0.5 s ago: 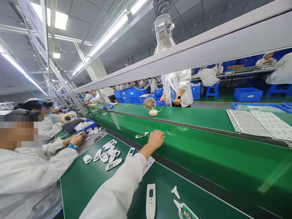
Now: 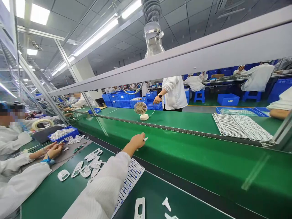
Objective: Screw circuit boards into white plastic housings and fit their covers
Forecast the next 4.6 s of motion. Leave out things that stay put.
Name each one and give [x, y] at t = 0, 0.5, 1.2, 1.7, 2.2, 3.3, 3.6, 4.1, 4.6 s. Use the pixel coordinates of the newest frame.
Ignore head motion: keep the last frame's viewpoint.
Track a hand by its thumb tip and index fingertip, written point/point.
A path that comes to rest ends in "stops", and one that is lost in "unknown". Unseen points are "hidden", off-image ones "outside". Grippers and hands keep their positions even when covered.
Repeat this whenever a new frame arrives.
white housing with circuit board: [144, 139] outside outside outside outside [246, 158] [263, 181] stops
white housing with circuit board: [171, 217] [171, 217] [171, 217] [171, 217] [171, 217] [171, 217] [171, 217] outside outside
left hand: [148, 141]/[147, 137] outside outside outside outside [238, 156]/[231, 148] [193, 170]/[191, 164] outside outside

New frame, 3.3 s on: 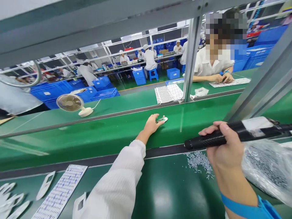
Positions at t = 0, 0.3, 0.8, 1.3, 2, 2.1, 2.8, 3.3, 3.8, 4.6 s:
black electric screwdriver: [233, 134] [176, 141] [149, 169] stops
white housing with circuit board: [162, 120] [153, 135] stops
white housing with circuit board: [127, 191] [127, 191] [137, 190] [135, 194] [137, 191] [136, 191] [131, 192] [135, 204] [127, 210] [131, 196]
white plastic cover with window: [79, 206] [79, 206] [79, 206] [79, 206] [79, 206] [79, 206] outside [118, 200] [123, 201] [123, 207]
left hand: [163, 119]/[160, 115] [119, 150]/[120, 145] [129, 204]/[128, 192] [133, 207]/[130, 196] [98, 191]/[106, 177] [85, 193]/[89, 184] [104, 197]/[118, 189] [109, 202]/[127, 183] [100, 210]/[114, 198] [113, 201]/[117, 182]
right hand: [223, 123]/[215, 124] [177, 130]/[170, 141] [144, 165]/[141, 171] [129, 203]/[130, 198] [127, 206]/[129, 192] [127, 205]/[129, 193] [118, 210]/[120, 194] [121, 192]/[116, 210] [122, 197]/[124, 196] [122, 209]/[122, 194]

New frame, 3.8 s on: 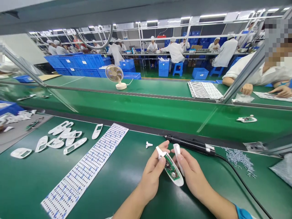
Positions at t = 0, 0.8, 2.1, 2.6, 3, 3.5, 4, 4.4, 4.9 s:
white housing with circuit board: [171, 167] [164, 160] [159, 163] [163, 167] [165, 169] [169, 161] [171, 158] [169, 160] [170, 134]
white plastic cover with window: [178, 157] [175, 162] [172, 172] [168, 170] stops
left hand: [164, 155]/[170, 152] [162, 155]/[160, 145] [159, 150]/[161, 145] [162, 152]/[168, 147] [166, 154]/[170, 148] [172, 166]/[170, 148] [172, 166]/[171, 148] [165, 159]/[162, 146] [169, 143]/[171, 131]
right hand: [177, 153]/[171, 156] [172, 164]/[170, 154] [174, 161]/[177, 165] [176, 165]/[172, 162] [174, 166]/[171, 162] [176, 159]/[175, 160] [174, 155]/[173, 161] [178, 150]/[177, 157] [188, 140]/[177, 146]

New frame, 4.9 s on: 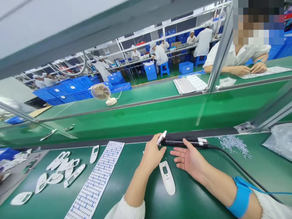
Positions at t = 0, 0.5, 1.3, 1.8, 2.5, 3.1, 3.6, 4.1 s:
black electric screwdriver: [183, 143] [193, 136] [234, 128] [230, 135] [220, 121] [225, 143] [225, 162] [225, 138]
white housing with circuit board: [161, 139] [172, 140] [193, 165] [194, 166] [195, 167] [193, 167] stops
left hand: [164, 147]/[164, 135] [174, 144]/[173, 134] [192, 154]/[196, 154] [190, 153]/[195, 156] [191, 155]/[198, 159] [188, 153]/[195, 153] stops
right hand: [181, 140]/[173, 148] [186, 131]/[178, 137] [200, 138]/[204, 135] [196, 143]/[202, 139] [204, 127]/[208, 123] [202, 147]/[206, 139] [197, 157]/[200, 152] [207, 139]/[210, 133]

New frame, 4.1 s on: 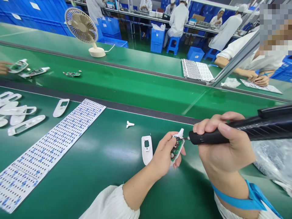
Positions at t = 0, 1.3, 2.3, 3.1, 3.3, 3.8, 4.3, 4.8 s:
black electric screwdriver: [246, 129] [185, 128] stops
white housing with circuit board: [177, 148] [169, 141] [113, 125] [136, 128] [137, 127] [139, 128] [144, 130] [145, 131]
white plastic cover with window: [147, 150] [147, 150] [150, 143] [162, 135] [162, 132] [161, 135] [159, 136] [168, 134]
left hand: [176, 136]/[182, 138] [163, 129]/[173, 142] [110, 116]/[134, 113] [123, 121]/[149, 117] [122, 121]/[148, 116] [122, 123]/[147, 116] [139, 129]/[152, 119] [157, 138]/[152, 121]
right hand: [218, 126]/[227, 119] [172, 128]/[164, 128] [155, 145]/[152, 143] [155, 139]/[157, 130] [155, 137]/[155, 128] [153, 142]/[154, 127] [152, 142]/[154, 125] [159, 136]/[158, 126]

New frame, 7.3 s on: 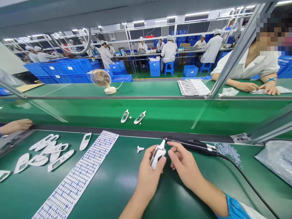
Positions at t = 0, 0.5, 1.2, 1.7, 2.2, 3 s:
black electric screwdriver: [192, 146] [192, 146] [249, 131] [195, 140] [246, 133] [249, 128]
white housing with circuit board: [157, 156] [141, 155] [134, 170] stops
white plastic cover with window: [158, 156] [142, 155] [133, 169] stops
white housing with circuit board: [125, 116] [125, 116] [139, 116] [149, 115] [171, 165] [196, 162]
left hand: [160, 156]/[157, 148] [149, 150]/[149, 141] [158, 109]/[153, 113] [154, 116]/[152, 107] [170, 159]/[165, 158] [193, 158]/[195, 159]
right hand: [169, 151]/[165, 145] [172, 143]/[168, 151] [232, 126]/[226, 124] [186, 138]/[184, 130] [227, 126]/[223, 121] [223, 128]/[220, 124]

